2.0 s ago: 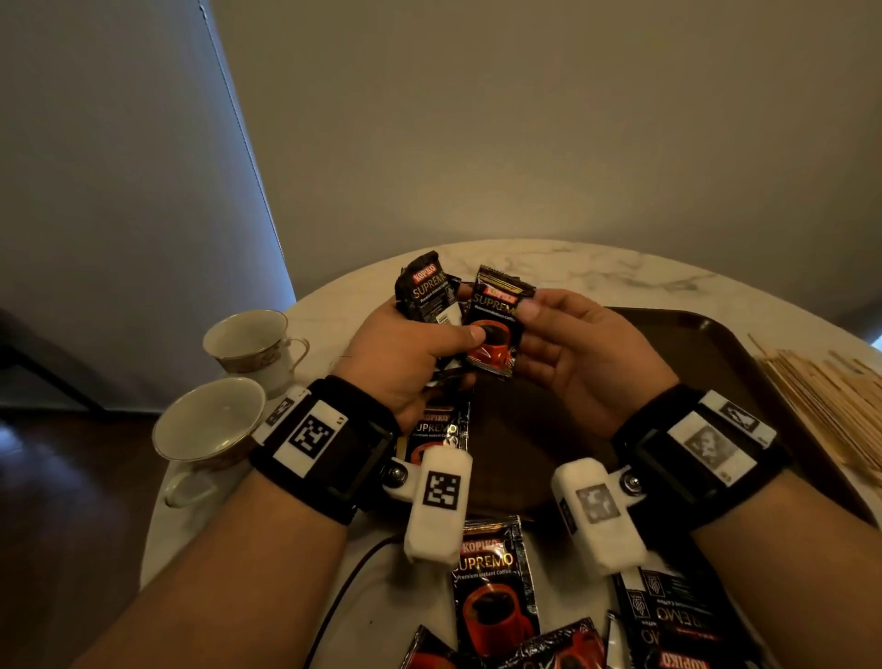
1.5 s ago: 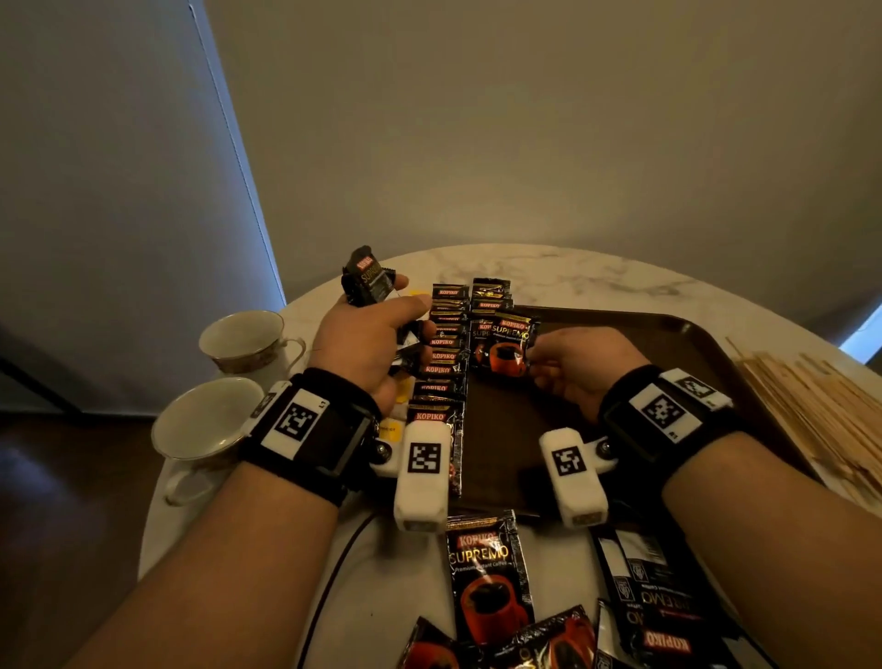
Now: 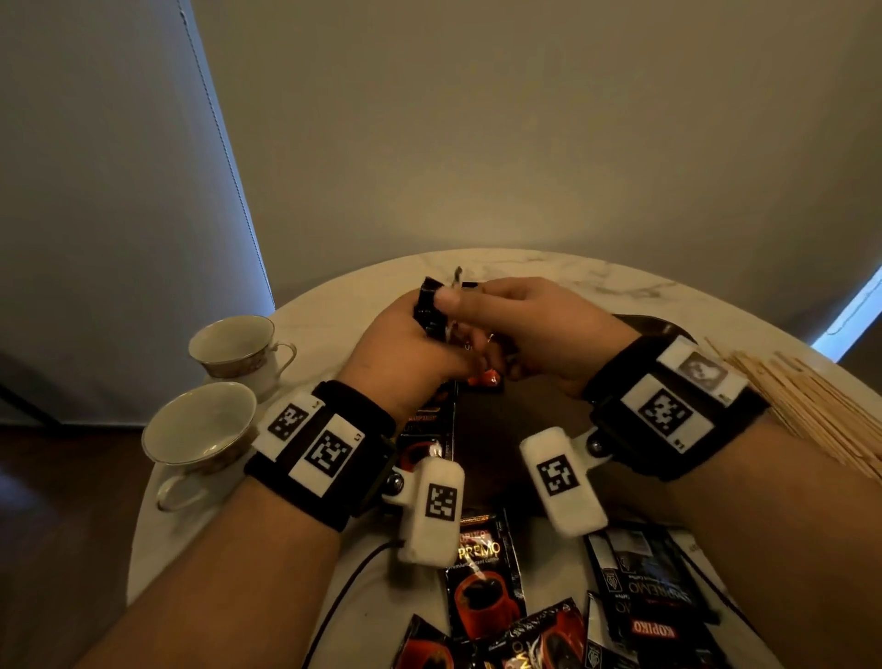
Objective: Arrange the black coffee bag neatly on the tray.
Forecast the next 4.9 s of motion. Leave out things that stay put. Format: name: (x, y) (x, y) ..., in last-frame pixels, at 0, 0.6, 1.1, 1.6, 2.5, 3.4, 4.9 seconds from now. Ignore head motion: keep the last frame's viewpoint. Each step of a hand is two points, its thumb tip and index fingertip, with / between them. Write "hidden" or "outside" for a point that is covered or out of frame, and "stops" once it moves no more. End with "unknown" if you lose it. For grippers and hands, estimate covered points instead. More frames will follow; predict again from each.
small stack of black coffee sachets: (434, 309) (419, 316) (419, 315) (377, 302) (378, 301) (423, 312) (416, 307)
black Kopiko coffee sachet: hidden (475, 318) (484, 328) (497, 333) (480, 373) hidden (484, 384)
left hand: (484, 362)/(479, 330) (471, 339)/(454, 308) (459, 332)/(455, 307) (425, 298)/(416, 295) (424, 291)/(416, 300) (458, 299)/(456, 281) (467, 342)/(462, 291)
right hand: (435, 294)/(461, 329) (499, 300)/(482, 308) (508, 292)/(494, 300) (518, 333)/(518, 325) (495, 356)/(505, 361) (479, 350)/(483, 345) (497, 313)/(492, 293)

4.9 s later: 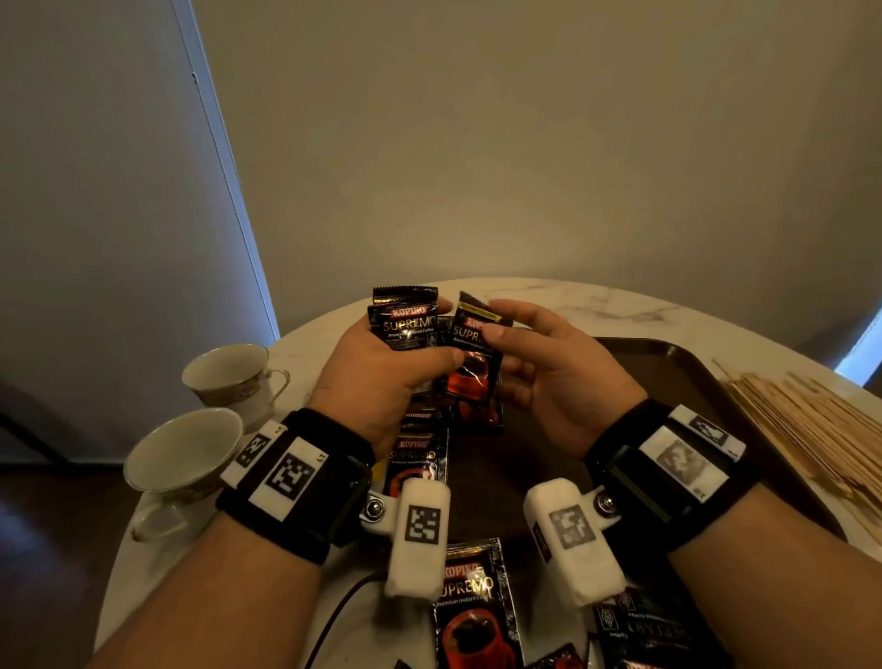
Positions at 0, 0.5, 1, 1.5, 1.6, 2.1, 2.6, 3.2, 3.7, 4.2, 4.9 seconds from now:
small stack of black coffee sachets: (405, 328) (409, 340) (360, 331) (370, 337) (369, 336) (415, 336) (415, 350) (420, 332) (408, 342) (383, 332) (375, 333)
black Kopiko coffee sachet: (475, 350) (475, 342) (479, 411) (476, 415) (477, 419) (477, 419) (477, 419) (477, 419) (477, 419) hidden hidden
black Kopiko coffee sachet: hidden hidden hidden hidden hidden hidden (508, 352) (480, 364) (495, 340) (493, 407) (476, 432)
left hand: (456, 362)/(451, 312) (456, 354)/(450, 324) (382, 330)/(389, 305) (386, 329)/(394, 313) (389, 329)/(395, 314) (448, 362)/(437, 325) (444, 335)/(451, 321) (474, 373)/(454, 310) (458, 371)/(446, 329) (416, 345)/(403, 314) (407, 344)/(394, 310)
right hand: (487, 332)/(483, 314) (497, 348)/(494, 344) (506, 411)/(504, 411) (505, 411)/(505, 413) (505, 412)/(505, 411) (495, 351)/(495, 364) (512, 336)/(509, 344) (493, 350)/(489, 316) (518, 326)/(524, 324) (508, 391)/(512, 387) (504, 397)/(499, 400)

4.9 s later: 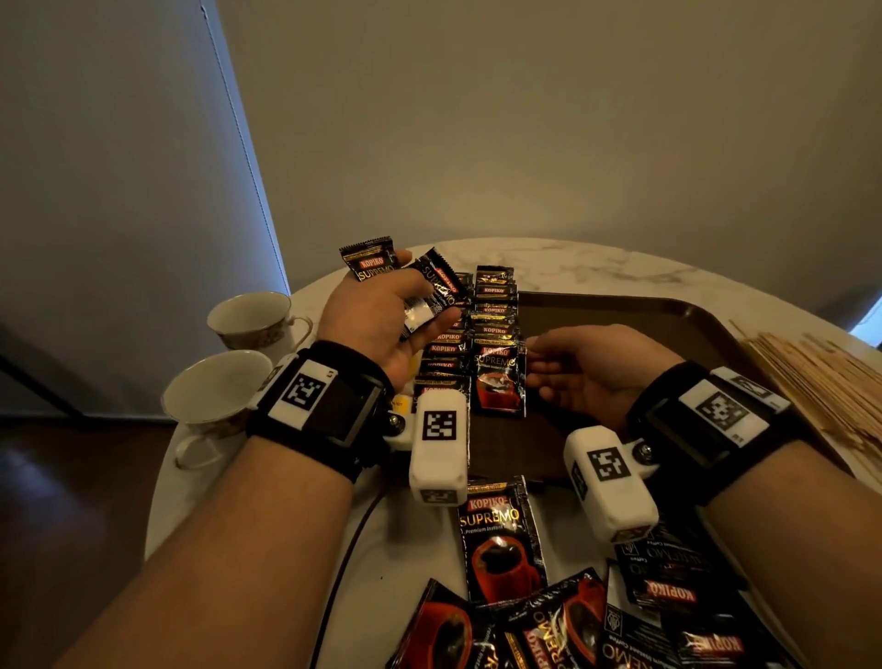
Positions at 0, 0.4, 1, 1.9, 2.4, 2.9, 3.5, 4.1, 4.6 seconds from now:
small stack of black coffee sachets: (400, 280) (406, 283) (426, 289) (432, 271) (387, 273) (384, 273) (443, 284) (451, 292) (395, 283)
black Kopiko coffee sachet: hidden hidden (495, 299) (505, 280) (504, 357) (498, 388) (499, 395) (499, 395) hidden
black Kopiko coffee sachet: hidden hidden hidden hidden hidden hidden (497, 302) (511, 299) (517, 360)
left hand: (432, 291)/(419, 258) (433, 291)/(426, 259) (479, 284)/(480, 269) (491, 309)/(482, 266) (418, 283)/(418, 256) (411, 284)/(408, 258) (479, 296)/(467, 285) (507, 312)/(500, 292) (427, 272)/(424, 276)
right hand: (526, 347)/(521, 351) (531, 333)/(524, 337) (527, 293)/(524, 316) (534, 269)/(525, 253) (530, 356)/(529, 345) (523, 383)/(521, 380) (516, 302)/(508, 315) (541, 265)/(529, 271) (539, 334)/(532, 328)

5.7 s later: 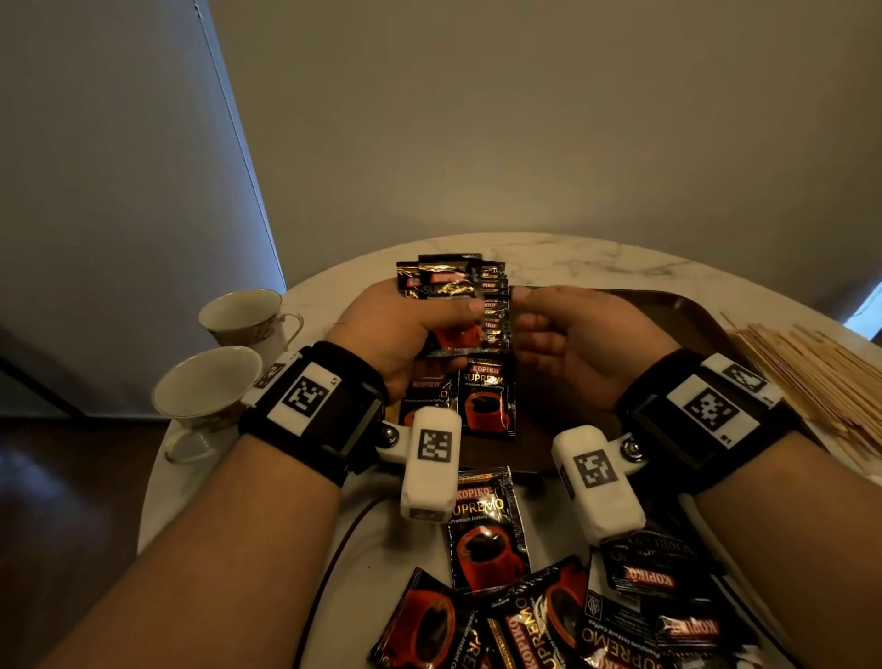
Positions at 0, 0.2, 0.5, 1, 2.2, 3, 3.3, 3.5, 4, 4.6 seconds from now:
black Kopiko coffee sachet: hidden (476, 323) (494, 306) (488, 409) (486, 417) stops
black Kopiko coffee sachet: hidden hidden hidden (387, 288) (441, 303) (446, 375) (428, 410) stops
left hand: (480, 307)/(473, 291) (502, 330)/(499, 300) (496, 322)/(486, 301) (397, 276)/(410, 272) (459, 299)/(461, 291) (382, 282)/(379, 294) (392, 321)/(391, 329) (405, 331)/(400, 341) (441, 315)/(437, 323) (438, 248)/(428, 273)
right hand: (513, 292)/(509, 302) (504, 290)/(506, 288) (529, 294)/(526, 281) (509, 375)/(506, 368) (508, 297)/(506, 304) (471, 334)/(467, 330) (437, 363)/(438, 359) (434, 356)/(446, 353) (523, 307)/(499, 337) (545, 276)/(520, 310)

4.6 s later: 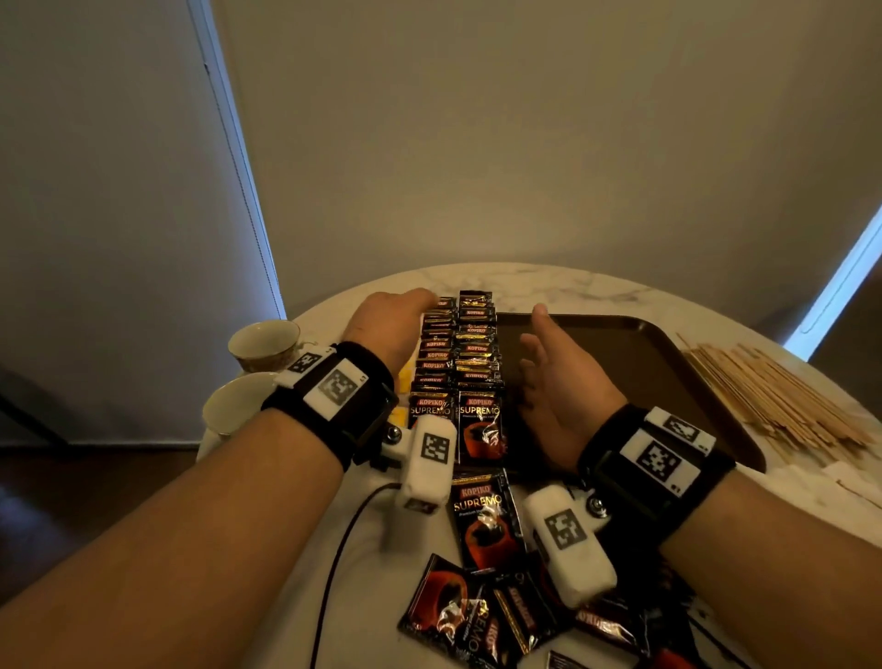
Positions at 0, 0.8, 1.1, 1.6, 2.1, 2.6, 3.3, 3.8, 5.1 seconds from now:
large bunch of black coffee sachets: (531, 590) (531, 590) (531, 590) (531, 590) (531, 590) (560, 562) (497, 534) (457, 527) (428, 515)
left hand: (441, 288)/(433, 308) (414, 275)/(398, 304) (422, 271)/(405, 295) (421, 277)/(404, 298) (432, 273)/(426, 277) outside/(524, 528) (470, 652)/(462, 540) (436, 624)/(433, 490) outside/(412, 513)
right hand: (529, 312)/(508, 338) (522, 260)/(508, 297) (507, 254)/(497, 286) (511, 250)/(502, 285) (480, 284)/(498, 295) (609, 606)/(537, 521) (585, 629)/(511, 488) (525, 605)/(473, 503) (467, 636)/(443, 532)

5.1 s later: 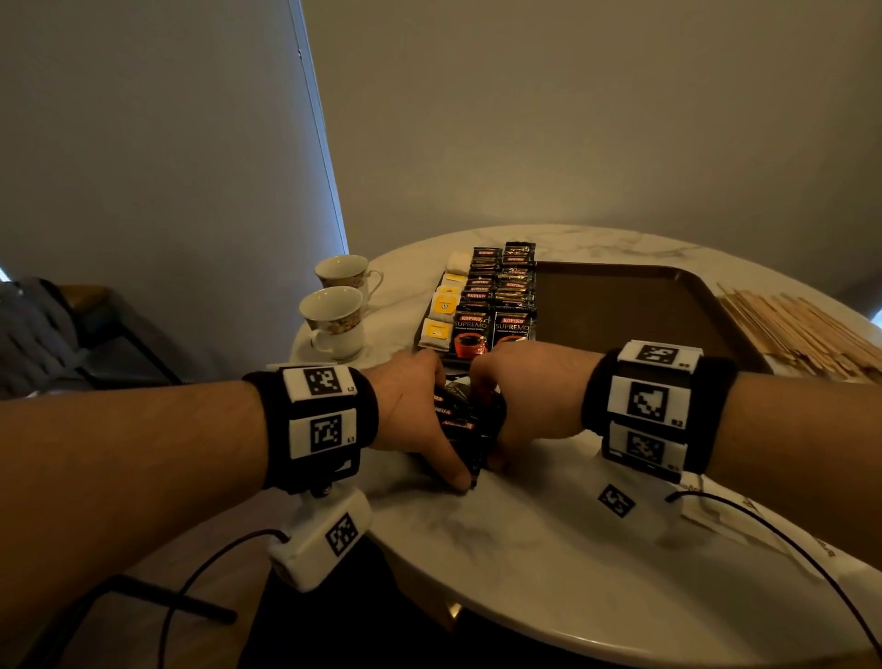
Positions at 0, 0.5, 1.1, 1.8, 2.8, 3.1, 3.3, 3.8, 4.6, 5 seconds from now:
large bunch of black coffee sachets: (466, 421) (459, 415) (452, 377) (505, 278) (462, 275) (462, 276) (456, 272) (460, 272) (443, 264) (432, 265)
black Kopiko coffee sachet: hidden hidden hidden hidden (498, 242) (509, 226) (513, 232) (522, 243) (534, 216) (561, 256)
left hand: (469, 481)/(449, 386) (458, 471)/(448, 384) (450, 385)/(441, 371) (504, 173)/(527, 236) (490, 221)/(496, 231) (506, 237)/(508, 246) (500, 241)/(499, 240) (511, 259)/(506, 242) (489, 236)/(486, 246) (479, 239)/(475, 244)
right hand: (484, 462)/(472, 401) (471, 434)/(440, 385) (456, 411)/(436, 351) (504, 276)/(500, 258) (505, 234)/(505, 244) (515, 233)/(506, 248) (512, 241)/(507, 249) (516, 250)/(513, 239) (540, 234)/(545, 224) (568, 266)/(571, 262)

